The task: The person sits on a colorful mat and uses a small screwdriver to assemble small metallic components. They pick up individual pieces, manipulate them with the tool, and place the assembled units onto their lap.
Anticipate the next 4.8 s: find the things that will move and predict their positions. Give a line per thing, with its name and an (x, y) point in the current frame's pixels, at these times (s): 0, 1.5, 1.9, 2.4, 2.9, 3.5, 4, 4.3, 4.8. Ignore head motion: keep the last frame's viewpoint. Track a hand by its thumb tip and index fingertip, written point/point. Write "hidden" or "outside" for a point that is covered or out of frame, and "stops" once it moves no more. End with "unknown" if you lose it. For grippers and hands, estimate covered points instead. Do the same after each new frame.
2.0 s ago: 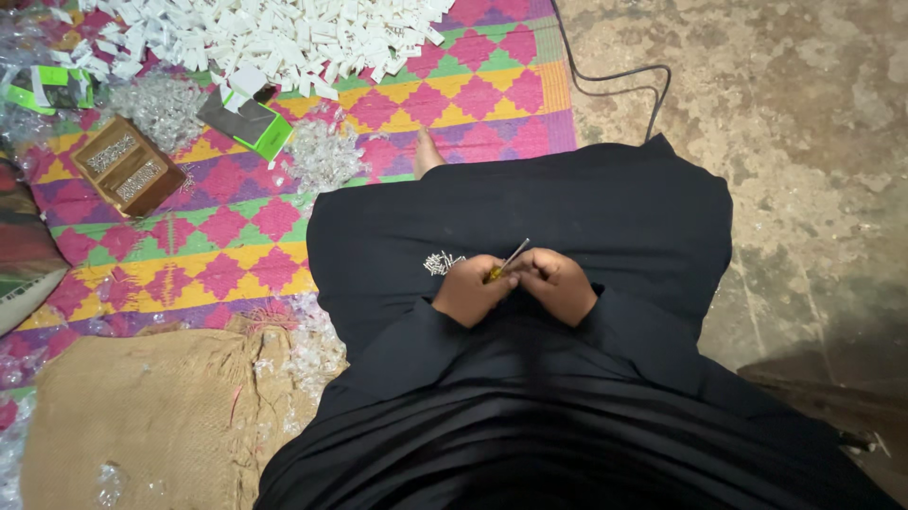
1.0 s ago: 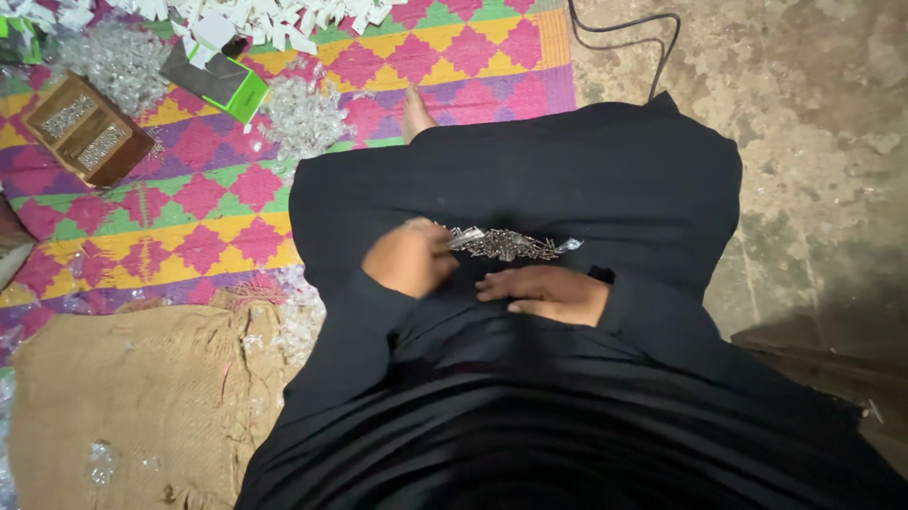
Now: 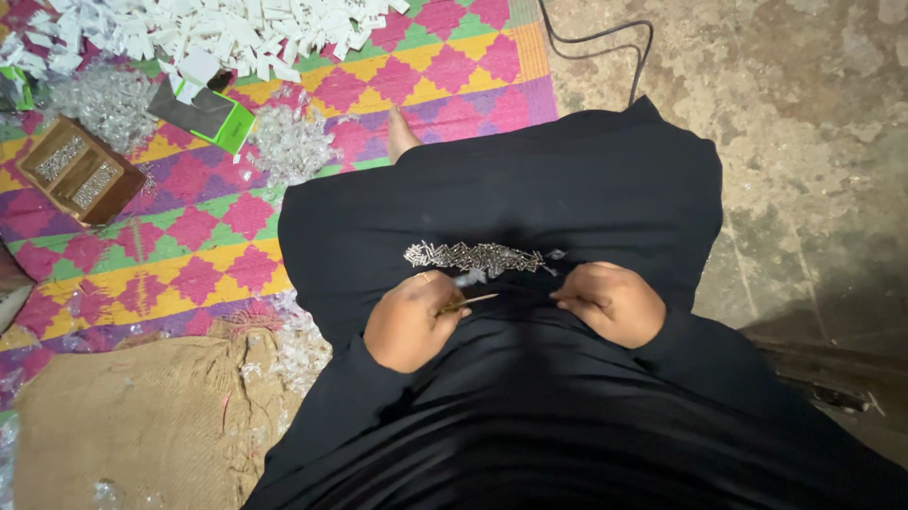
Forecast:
small yellow-handled screwdriver: (468, 300) (487, 236) (468, 230) (476, 236) (484, 243) (481, 239) (494, 259) (499, 251) (502, 253)
small clear plastic piece: hidden hidden (485, 247) (495, 257) (499, 262) (498, 258) (507, 256) (512, 260) (524, 240)
left hand: (466, 311)/(455, 305) (475, 253)/(472, 254) (484, 247)/(489, 247) (489, 256)/(491, 259) (497, 259)/(498, 255) (494, 257)/(492, 257) (500, 263)/(494, 255) (503, 261)/(494, 249) (500, 264)/(502, 250)
right hand: (564, 305)/(563, 301) (463, 395)/(437, 383) (486, 276)/(481, 273) (510, 250)/(505, 255) (504, 255)/(500, 261) (506, 257)/(504, 258) (507, 255)/(506, 261) (518, 244)/(512, 249) (524, 227)/(520, 229)

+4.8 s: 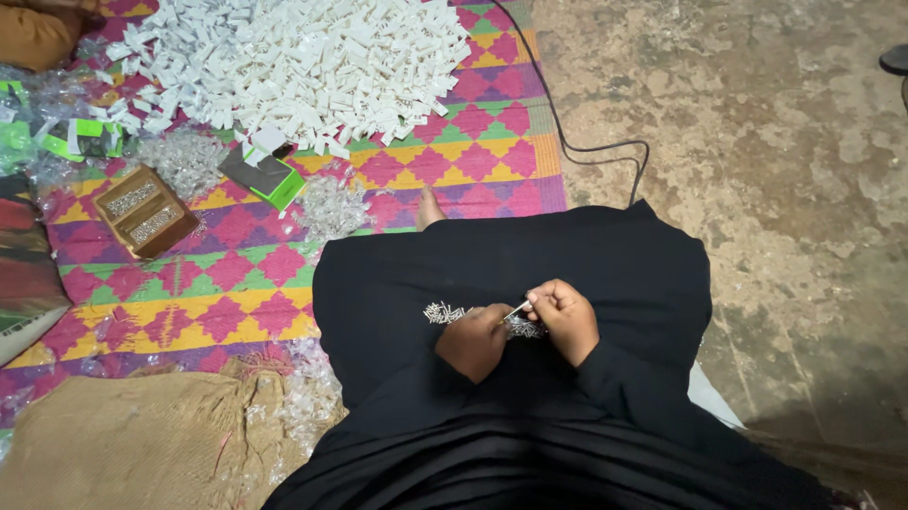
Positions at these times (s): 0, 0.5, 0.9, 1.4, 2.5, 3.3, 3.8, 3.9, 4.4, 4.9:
small yellow-handled screwdriver: (512, 313) (511, 311) (496, 296) (508, 309) (496, 299) (497, 302) (506, 316) (507, 319) (511, 322) (517, 323)
small clear plastic piece: (531, 306) (527, 303) (521, 320) (516, 320) (507, 315) (519, 319) (512, 324) (512, 325) (512, 327) hidden
left hand: (509, 323)/(512, 311) (512, 320)/(507, 311) (493, 303)/(488, 301) (508, 318)/(500, 312) (500, 315)/(502, 314) (487, 313)/(483, 308) (507, 323)/(497, 319) (510, 324)/(497, 319) (509, 323)/(500, 322) (510, 328)/(508, 322)
right hand: (532, 294)/(528, 296) (520, 299)/(520, 290) (515, 321)/(517, 326) (514, 327)/(517, 325) (511, 326)/(509, 322) (523, 321)/(527, 324) (516, 320)/(509, 317) stops

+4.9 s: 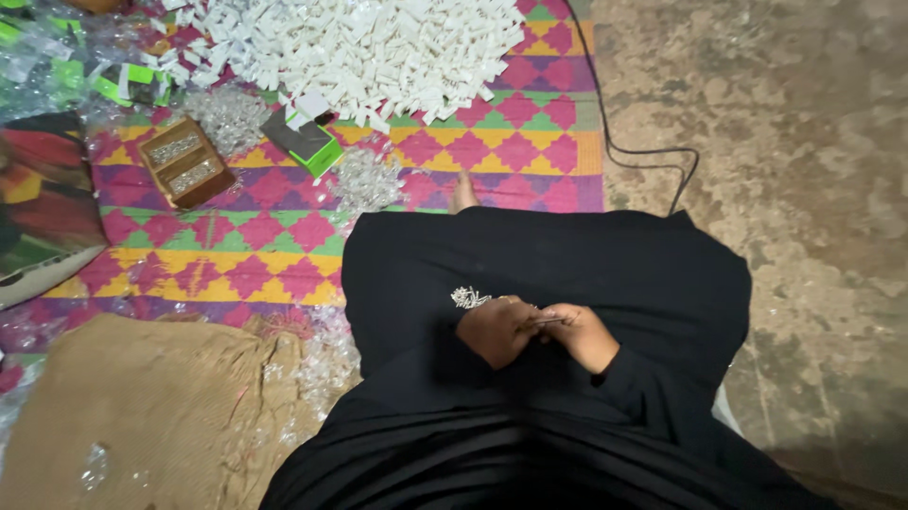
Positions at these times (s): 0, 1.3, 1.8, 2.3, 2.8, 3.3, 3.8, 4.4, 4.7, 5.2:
small yellow-handled screwdriver: (543, 320) (511, 315) (502, 289) (512, 294) (524, 299) (528, 303) (538, 309) (533, 314) (531, 316) (542, 301)
small clear plastic piece: hidden hidden (518, 310) (532, 313) (534, 315) (532, 312) (554, 299) (549, 307) stops
left hand: (535, 325)/(534, 318) (498, 317)/(496, 311) (519, 303)/(517, 298) (524, 314)/(528, 299) (529, 314)/(530, 312) (533, 312)/(528, 308) (531, 319)/(537, 311) (526, 320)/(529, 312) (527, 321)/(529, 319) (535, 311)/(530, 306)
right hand: (543, 322)/(533, 321) (558, 304)/(553, 301) (538, 324)/(533, 313) (549, 306)/(544, 307) (541, 312)/(536, 312) (542, 315)/(534, 314) (565, 295)/(557, 295) (551, 304)/(546, 301) (549, 305)/(545, 303) (543, 308)/(545, 287)

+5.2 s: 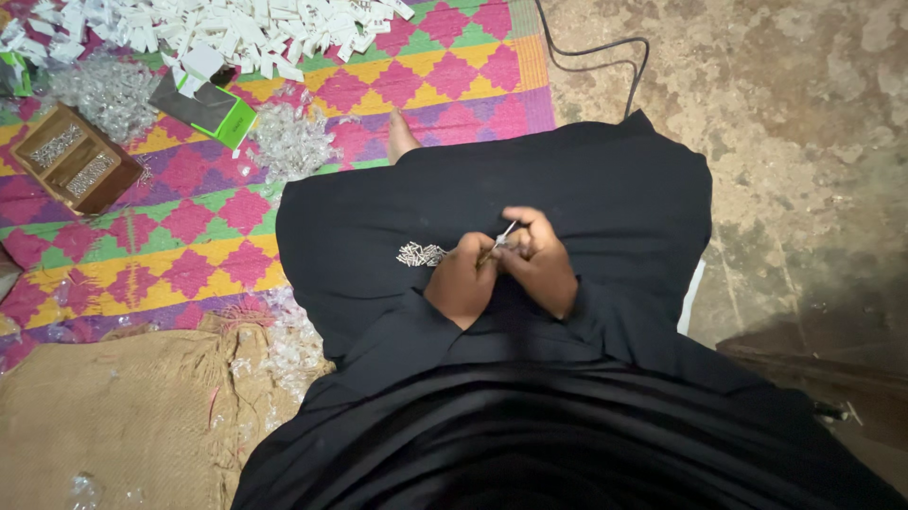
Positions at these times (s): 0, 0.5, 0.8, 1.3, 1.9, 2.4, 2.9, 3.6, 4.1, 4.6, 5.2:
small yellow-handled screwdriver: (498, 242) (494, 245) (445, 223) (479, 242) (478, 240) (480, 249) (506, 254) (295, 215) (510, 254) (461, 227) (466, 235)
small clear plastic piece: (502, 242) (498, 247) (493, 275) (493, 257) (488, 261) (491, 257) (511, 261) hidden hidden hidden hidden
left hand: (492, 255)/(486, 250) (484, 256)/(481, 249) (451, 237)/(443, 227) (482, 259)/(482, 257) (469, 251)/(464, 251) (478, 259)/(474, 253) (500, 261)/(501, 245) (300, 233)/(295, 223) (501, 255)/(493, 254) (473, 243)/(473, 244) (478, 249)/(477, 244)
right hand: (499, 250)/(498, 227) (500, 254)/(499, 263) (496, 286)/(498, 288) (502, 257)/(496, 257) (501, 267)/(502, 267) (504, 255)/(499, 253) (537, 221)/(483, 230) (583, 222)/(566, 179) (568, 238)/(563, 195) (501, 259)/(496, 235) (509, 249)/(504, 250)

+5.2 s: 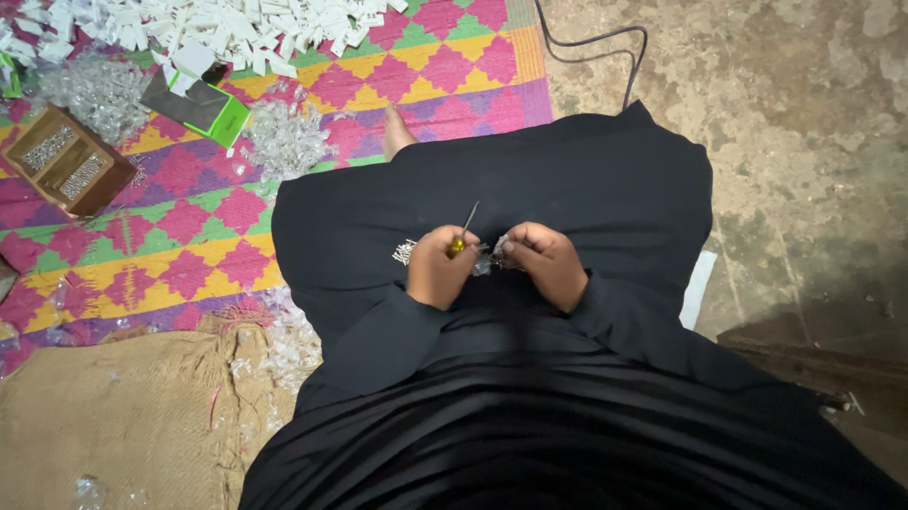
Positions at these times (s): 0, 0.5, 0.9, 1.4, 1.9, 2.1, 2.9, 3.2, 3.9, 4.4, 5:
small yellow-handled screwdriver: (464, 231) (475, 240) (471, 235) (476, 239) (481, 245) (480, 241) (481, 241) (477, 239) (483, 242) (487, 248) (493, 248)
small clear plastic piece: (482, 261) (495, 251) (494, 255) (496, 253) (498, 253) (493, 253) (491, 255) (494, 259) (498, 256) (507, 231) (510, 235)
left hand: (476, 246)/(476, 240) (491, 255)/(487, 254) (483, 250)/(485, 253) (491, 257)/(492, 251) (491, 255)/(488, 252) (488, 255)/(483, 252) (487, 256)/(481, 256) (485, 252)/(479, 250) (490, 254)/(485, 253) (487, 256)/(488, 244) (482, 252)/(486, 252)
right hand: (508, 246)/(502, 246) (500, 255)/(498, 250) (505, 252)/(501, 254) (504, 251)/(499, 251) (503, 250)/(499, 249) (503, 254)/(497, 251) (501, 256)/(493, 257) (501, 255)/(492, 253) (504, 251)/(497, 255) (521, 227)/(510, 233) (512, 231)/(506, 228)

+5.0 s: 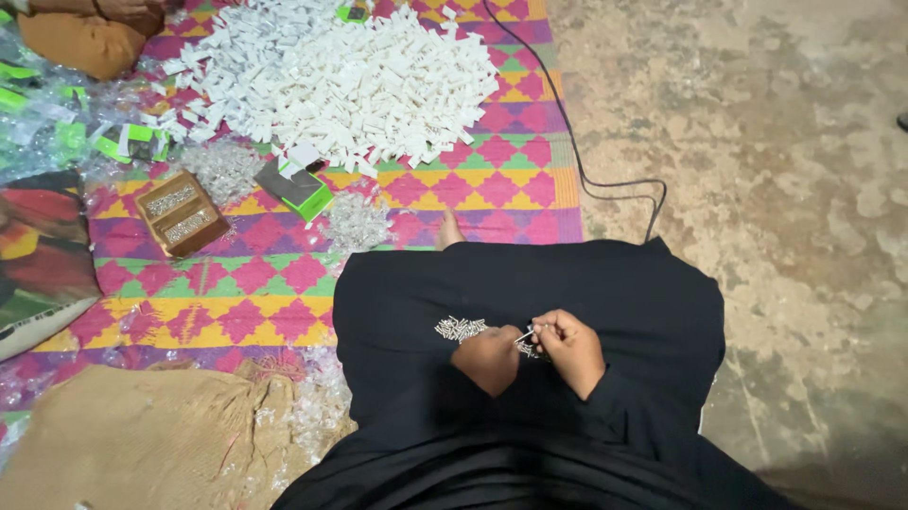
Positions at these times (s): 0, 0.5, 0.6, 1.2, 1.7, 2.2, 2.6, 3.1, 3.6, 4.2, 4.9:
small yellow-handled screwdriver: (522, 337) (518, 338) (527, 333) (478, 300) (507, 320) (515, 328) (508, 324) (505, 331) (337, 258) (529, 335) (497, 318)
small clear plastic piece: (536, 330) (530, 334) (532, 334) (507, 377) (519, 345) (515, 343) (512, 344) (516, 340) (345, 277) hidden hidden
left hand: (512, 340)/(515, 340) (519, 340)/(513, 340) (523, 337)/(517, 333) (478, 306)/(475, 302) (516, 337)/(513, 334) (505, 339)/(500, 337) (498, 334)/(493, 333) (509, 340)/(504, 335) (342, 276)/(333, 267) (515, 339)/(509, 335) (509, 333)/(511, 337)
right hand: (539, 327)/(534, 324) (528, 333)/(523, 322) (531, 330)/(530, 312) (514, 375)/(517, 375) (522, 352)/(522, 352) (523, 349)/(526, 356) (522, 353)/(526, 357) (531, 340)/(526, 339) (540, 329)/(537, 321) (520, 412)/(482, 397) (528, 345)/(520, 343)

